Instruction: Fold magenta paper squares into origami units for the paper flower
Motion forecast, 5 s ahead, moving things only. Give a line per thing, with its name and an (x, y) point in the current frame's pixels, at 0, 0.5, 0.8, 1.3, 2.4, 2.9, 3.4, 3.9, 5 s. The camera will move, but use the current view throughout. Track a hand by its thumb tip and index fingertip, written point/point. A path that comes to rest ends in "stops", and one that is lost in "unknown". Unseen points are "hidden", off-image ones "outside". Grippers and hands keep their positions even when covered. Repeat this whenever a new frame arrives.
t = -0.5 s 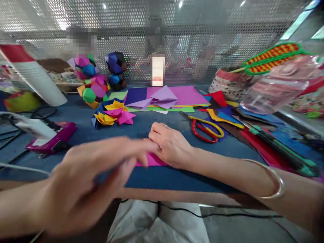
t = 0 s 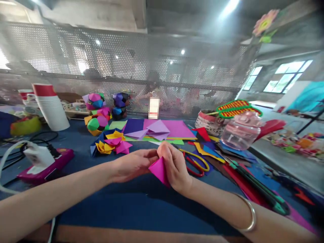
magenta origami paper: (159, 171) (156, 169) (160, 166) (144, 160) (157, 147) (153, 150) (152, 152) (152, 153) (147, 157)
left hand: (163, 166)/(168, 161) (161, 166)/(160, 168) (150, 168)/(159, 160) (142, 145)/(142, 147) (146, 164)/(142, 162) (149, 190)/(145, 194) outside/(105, 220) (145, 169)/(142, 167) (146, 162)/(140, 164)
right hand: (164, 146)/(164, 161) (161, 143)/(164, 156) (156, 145)/(165, 155) (149, 149)/(149, 151) (157, 143)/(158, 140) (154, 146)/(155, 144) (153, 147)/(155, 146) (153, 148)/(154, 147) (151, 153)/(153, 158)

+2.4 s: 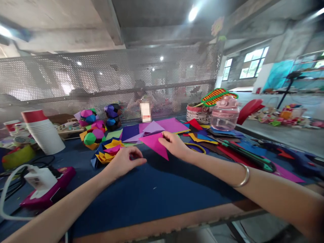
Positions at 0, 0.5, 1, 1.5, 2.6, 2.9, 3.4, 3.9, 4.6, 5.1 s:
magenta origami paper: (155, 144) (152, 148) (152, 150) (152, 151) (148, 155) (146, 151) (144, 149) (140, 149) (148, 175) (148, 175)
scissors with red and yellow handles: (195, 148) (195, 148) (195, 148) (195, 148) (195, 148) (195, 148) (195, 148) (195, 148) (195, 148) (183, 149)
left hand: (149, 161)/(144, 161) (156, 184)/(153, 188) (130, 237)/(119, 213) (149, 167)/(145, 167) (147, 159)/(143, 163) (146, 156)/(142, 161) (146, 156)/(143, 161) (144, 155)/(141, 160) (151, 172)/(150, 170) (149, 176)/(148, 171)
right hand: (154, 140)/(155, 139) (152, 144)/(153, 142) (151, 145)/(153, 144) (151, 146)/(153, 145) (150, 149)/(153, 154) (149, 150)/(152, 152) (147, 155)/(158, 156) (148, 151)/(155, 155) (161, 152)/(160, 147) (176, 146)/(177, 141)

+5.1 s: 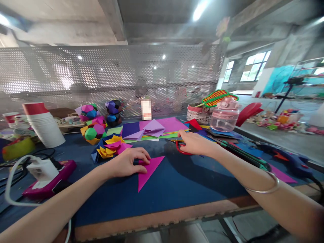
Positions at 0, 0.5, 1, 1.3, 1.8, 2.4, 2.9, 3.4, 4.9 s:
magenta origami paper: (148, 171) (143, 174) (140, 178) (141, 182) (146, 172) (147, 172) (145, 175) (148, 171) (148, 170)
scissors with red and yellow handles: (183, 146) (156, 159) (139, 168) (146, 163) (162, 147) (165, 146) (155, 159) (168, 143) (189, 147)
left hand: (149, 171)/(148, 166) (143, 181)/(151, 169) (144, 166)/(146, 160) (141, 175)/(143, 174) (139, 175)/(149, 167) (140, 175)/(150, 168) (139, 176)/(147, 172) (140, 175)/(150, 167) (143, 173)/(152, 160)
right hand: (176, 144)/(177, 139) (148, 154)/(151, 149) (129, 170)/(133, 162) (137, 160)/(139, 154) (154, 144)/(156, 140) (156, 141)/(159, 137) (147, 156)/(147, 148) (158, 140)/(158, 141) (151, 177)/(150, 157)

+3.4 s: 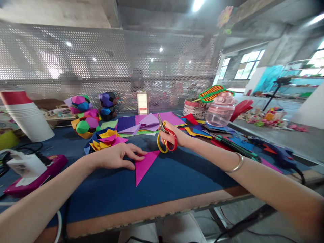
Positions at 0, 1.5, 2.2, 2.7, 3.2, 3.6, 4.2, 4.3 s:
magenta origami paper: (145, 165) (145, 164) (143, 152) (143, 153) (143, 153) (146, 157) stops
scissors with red and yellow handles: (166, 137) (186, 142) stops
left hand: (136, 169)/(147, 161) (139, 167)/(149, 154) (144, 147)/(148, 148) (144, 146)/(149, 150) (144, 145)/(148, 146) (146, 154)/(149, 142) (140, 154)/(139, 154) (139, 152)/(135, 154)
right hand: (155, 134)/(155, 135) (148, 171)/(147, 151) (154, 149)/(150, 149) (153, 148)/(147, 146) (154, 148)/(142, 139) (151, 153)/(146, 145) (160, 153)/(158, 160) (161, 153)/(158, 159)

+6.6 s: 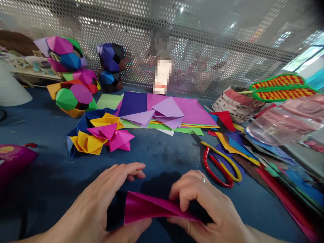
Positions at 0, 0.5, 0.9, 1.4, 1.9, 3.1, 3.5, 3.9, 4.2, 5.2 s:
left hand: (141, 212)/(143, 174) (143, 200)/(149, 215) (144, 208)/(148, 225) (152, 206)/(158, 203) (158, 206)/(167, 216) (151, 200)/(148, 209) (148, 198)/(140, 213) (145, 203)/(141, 215) (145, 201)/(144, 211) (133, 203)/(158, 208)
right hand: (168, 213)/(182, 211) (166, 218)/(168, 202) (163, 214)/(172, 212) (173, 221)/(171, 223) (167, 217)/(166, 206) (172, 203)/(170, 208) (171, 200)/(172, 207) (170, 207)/(175, 217) (175, 207)/(162, 192) (179, 203)/(166, 198)

